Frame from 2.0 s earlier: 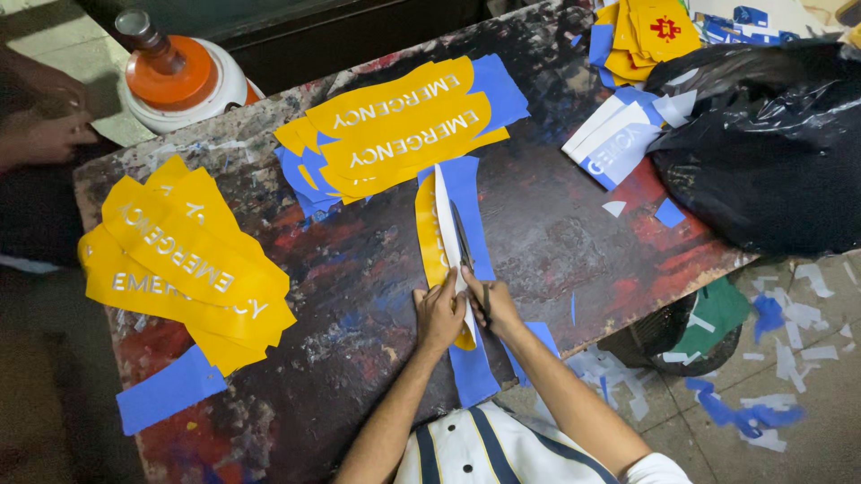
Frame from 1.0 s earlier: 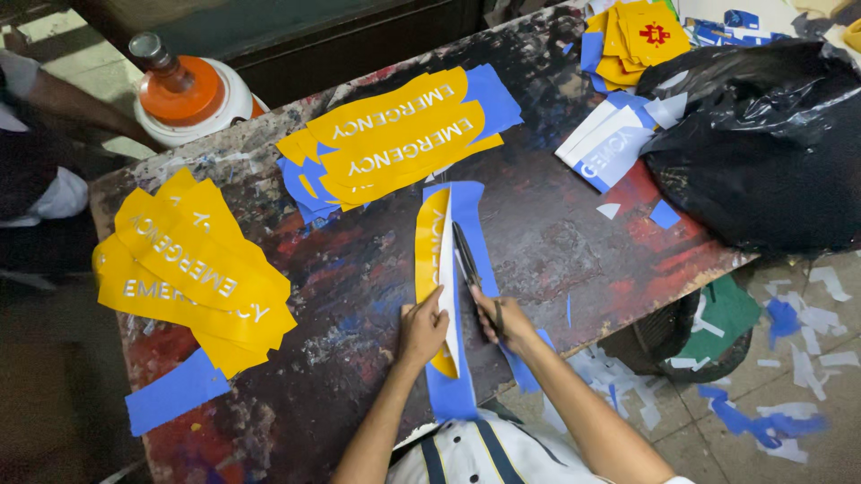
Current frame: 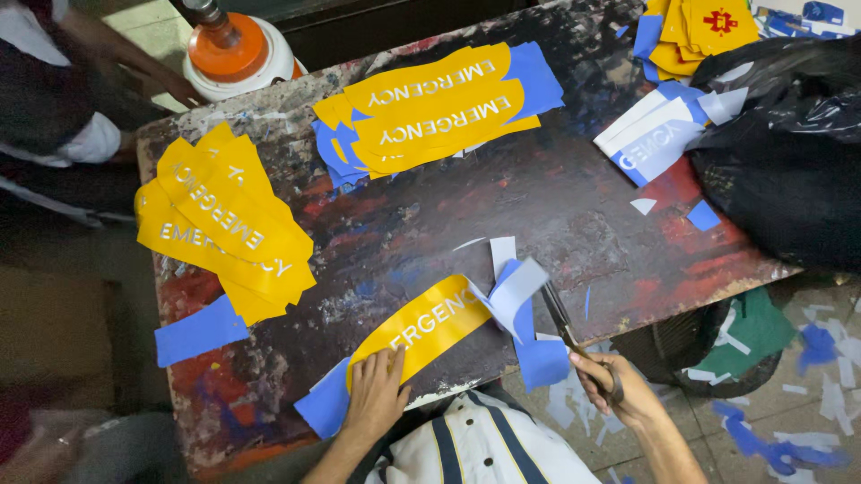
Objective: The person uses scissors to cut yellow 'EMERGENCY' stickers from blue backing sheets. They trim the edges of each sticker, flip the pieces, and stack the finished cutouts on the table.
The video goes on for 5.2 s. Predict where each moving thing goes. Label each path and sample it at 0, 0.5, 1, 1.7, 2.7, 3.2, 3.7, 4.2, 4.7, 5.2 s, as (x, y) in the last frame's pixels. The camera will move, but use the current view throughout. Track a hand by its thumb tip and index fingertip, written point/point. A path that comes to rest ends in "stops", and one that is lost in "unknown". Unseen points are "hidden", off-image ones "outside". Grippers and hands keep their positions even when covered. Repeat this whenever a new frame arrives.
large metal scissors: (569, 336) (568, 344) (541, 323) (524, 286) (512, 281) (533, 350) (516, 370) (516, 366) (507, 355) (504, 352)
single yellow EMERGENCY sticker: (420, 332) (418, 337) (415, 337) (414, 332) (389, 335) (406, 338) stops
long blue backing strip: (525, 316) (548, 340) stops
left hand: (409, 390)/(399, 342) (380, 380)/(365, 338) (522, 339)/(487, 303) (515, 347)/(504, 315) (463, 306)/(454, 302) (470, 291)/(461, 290) (474, 295)/(470, 283) (473, 295)/(469, 284) (475, 297)/(468, 297) (474, 296)/(468, 297)
right hand: (574, 356)/(589, 381) (569, 367)/(584, 389) (530, 361)/(549, 372) (519, 327)/(536, 327) (502, 320)/(523, 318) (537, 373)/(547, 396) (530, 381)/(535, 416) (529, 380)/(531, 413) (506, 364)/(512, 394) (502, 363)/(515, 390)

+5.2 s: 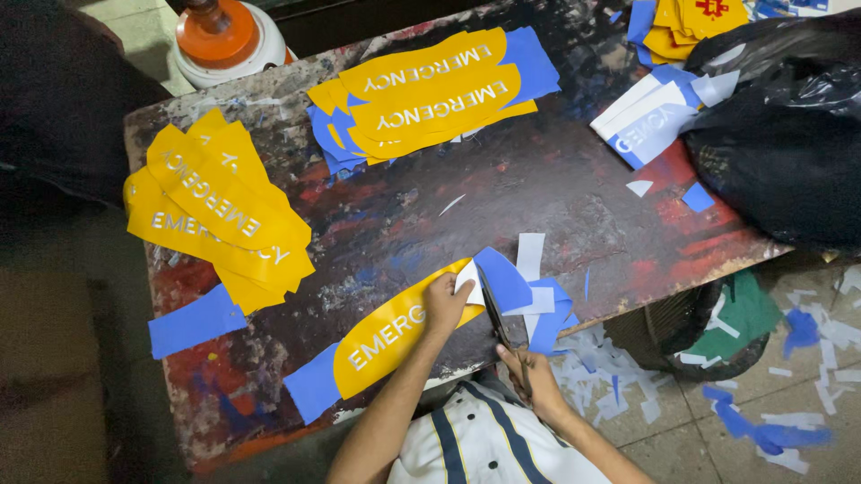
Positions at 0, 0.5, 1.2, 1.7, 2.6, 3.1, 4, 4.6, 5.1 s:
large metal scissors: (503, 336) (503, 331) (503, 321) (588, 290) (545, 290) (534, 298) (540, 298) (504, 304) (503, 308)
single yellow EMERGENCY sticker: (404, 325) (404, 328) (405, 324) (415, 275) (370, 305) (373, 309) (386, 319) (382, 328) (380, 331)
long blue backing strip: (550, 315) (550, 315) (550, 315) (584, 284) (589, 271) stops
curved blue backing offcut: hidden hidden (512, 274) (600, 251) (592, 213) stops
left hand: (472, 283)/(466, 284) (472, 284)/(466, 285) (473, 281)/(465, 282) (404, 235)/(410, 219) (286, 375)/(273, 365) (373, 310)/(343, 276) (425, 339)/(424, 313) (455, 255)/(440, 236) (442, 264)/(440, 254)
right hand: (502, 348)/(515, 374) (502, 346)/(515, 374) (504, 335)/(515, 361) (574, 309)/(584, 331) (539, 314)/(551, 332) (531, 322)/(543, 340) (535, 323)/(550, 341) (507, 317)/(519, 341) (507, 323)/(520, 348)

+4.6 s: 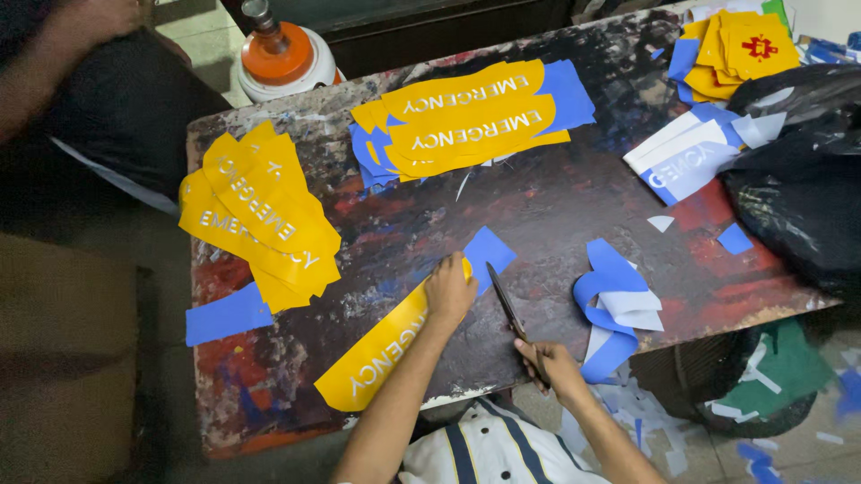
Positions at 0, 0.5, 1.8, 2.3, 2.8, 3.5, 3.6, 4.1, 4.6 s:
large metal scissors: (518, 329) (516, 333) (488, 341) (485, 329) (484, 322) (500, 313) (525, 304) (542, 296) (532, 298)
single yellow EMERGENCY sticker: (396, 342) (394, 344) (388, 348) (387, 349) (387, 348) (387, 349) (387, 349) (390, 312) (340, 233)
square blue backing offcut: hidden hidden hidden hidden (478, 258) (493, 250) (513, 244) stops
left hand: (472, 276)/(460, 257) (460, 284)/(459, 274) (454, 288)/(448, 270) (452, 289)/(440, 265) (451, 288)/(438, 263) (450, 289)/(447, 269) (448, 288)/(446, 273) (380, 257)/(375, 233) (271, 291)/(278, 270)
right hand: (520, 342)/(531, 368) (520, 349)/(531, 375) (492, 357)/(509, 384) (489, 342)/(506, 370) (487, 335)/(507, 360) (504, 327)/(523, 351) (525, 322)/(541, 346) (537, 312)/(554, 334) (531, 321)/(545, 341)

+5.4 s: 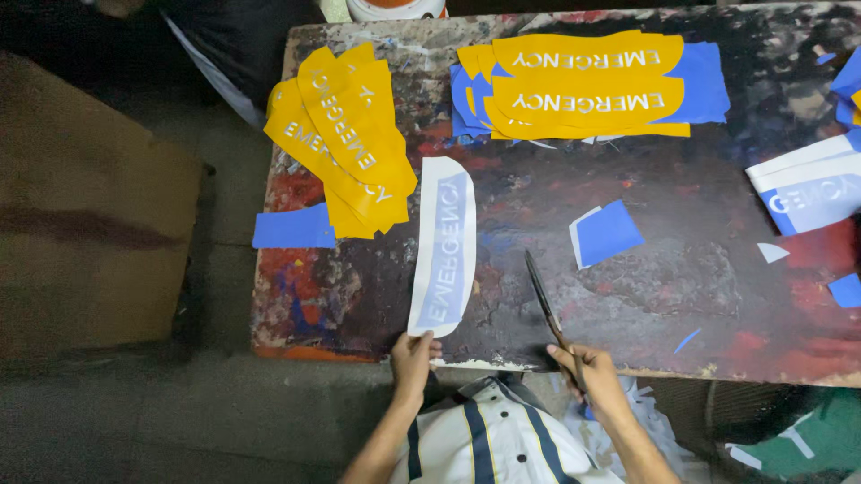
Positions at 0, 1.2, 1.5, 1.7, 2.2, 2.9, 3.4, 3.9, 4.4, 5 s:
large metal scissors: (554, 324) (489, 395) (488, 395) (490, 396) (483, 385) (478, 383) (478, 384) (602, 342) (640, 370) (688, 382)
single yellow EMERGENCY sticker: (444, 247) (451, 249) (451, 252) (450, 254) (449, 254) (449, 255) (449, 254) (450, 256) (431, 198) (370, 149)
left hand: (429, 334)/(431, 338) (429, 341)/(424, 329) (425, 338)/(425, 334) (428, 344)/(423, 330) (424, 339)/(424, 330) (422, 338)/(421, 332) (417, 338)/(416, 332) (465, 327)/(444, 289) (402, 198)/(398, 193) (382, 129)/(351, 109)
right hand: (553, 348)/(567, 372) (516, 405)/(521, 444) (509, 404)/(519, 441) (512, 407)/(522, 444) (495, 401)/(505, 433) (480, 402)/(505, 428) (483, 406)/(508, 429) (593, 364)/(604, 390) (631, 393)/(639, 421) (676, 407)/(681, 435)

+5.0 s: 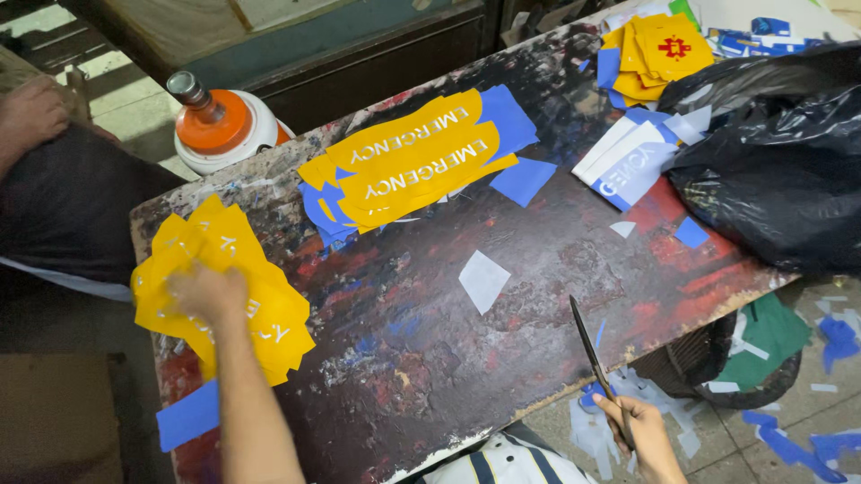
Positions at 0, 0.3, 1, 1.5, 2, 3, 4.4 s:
large metal scissors: (597, 371) (596, 369) (592, 355) (565, 362) (516, 389) (477, 303) (516, 389)
single yellow EMERGENCY sticker: (226, 296) (196, 315) stops
blue sheet with two yellow stickers: (420, 168) (422, 172) (394, 210) (407, 307) (399, 313) stops
left hand: (234, 271)/(193, 267) (370, 212)/(351, 183) (380, 288)/(373, 295) (488, 362)/(473, 340) (418, 377)/(406, 351) (428, 338)/(413, 308) (429, 368)/(416, 336)
right hand: (599, 400)/(615, 425) (596, 398)/(613, 423) (592, 382)/(607, 404) (570, 389)/(585, 412) (526, 413)/(548, 437) (477, 335)/(497, 332) (534, 415)/(550, 442)

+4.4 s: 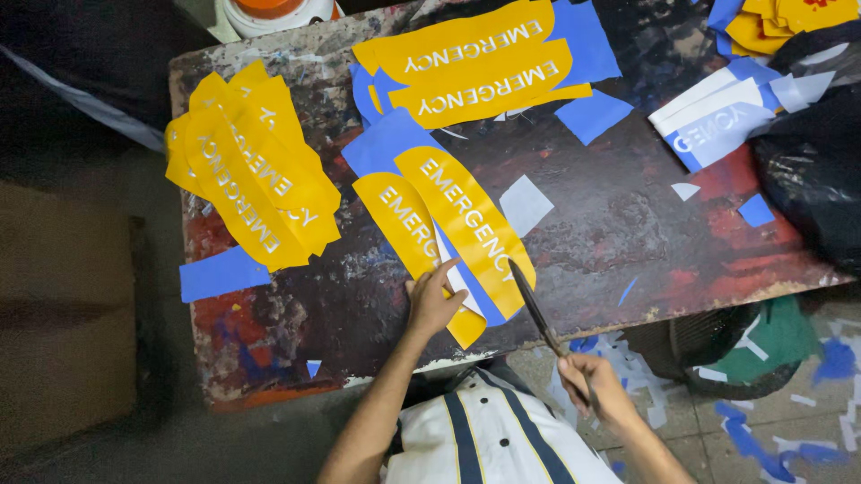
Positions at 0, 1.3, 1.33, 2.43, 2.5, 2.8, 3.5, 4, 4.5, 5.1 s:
large metal scissors: (549, 333) (511, 365) (511, 365) (504, 353) (504, 351) (501, 345) (503, 337) (495, 328) (491, 315) (488, 306)
left hand: (465, 296)/(459, 262) (466, 296)/(460, 263) (466, 296)/(460, 263) (465, 297)/(457, 263) (465, 297)/(456, 263) (465, 297)/(455, 263) (464, 298)/(448, 258) (462, 301)/(445, 259) (463, 299)/(439, 257) (449, 266)/(426, 250)
right hand: (561, 361)/(571, 388) (514, 383)/(529, 413) (514, 382)/(529, 412) (509, 373)/(524, 399) (507, 369)/(523, 396) (504, 361)/(520, 391) (506, 356)/(528, 381) (500, 345)/(521, 367) (499, 334)/(521, 355) (492, 321)/(514, 344)

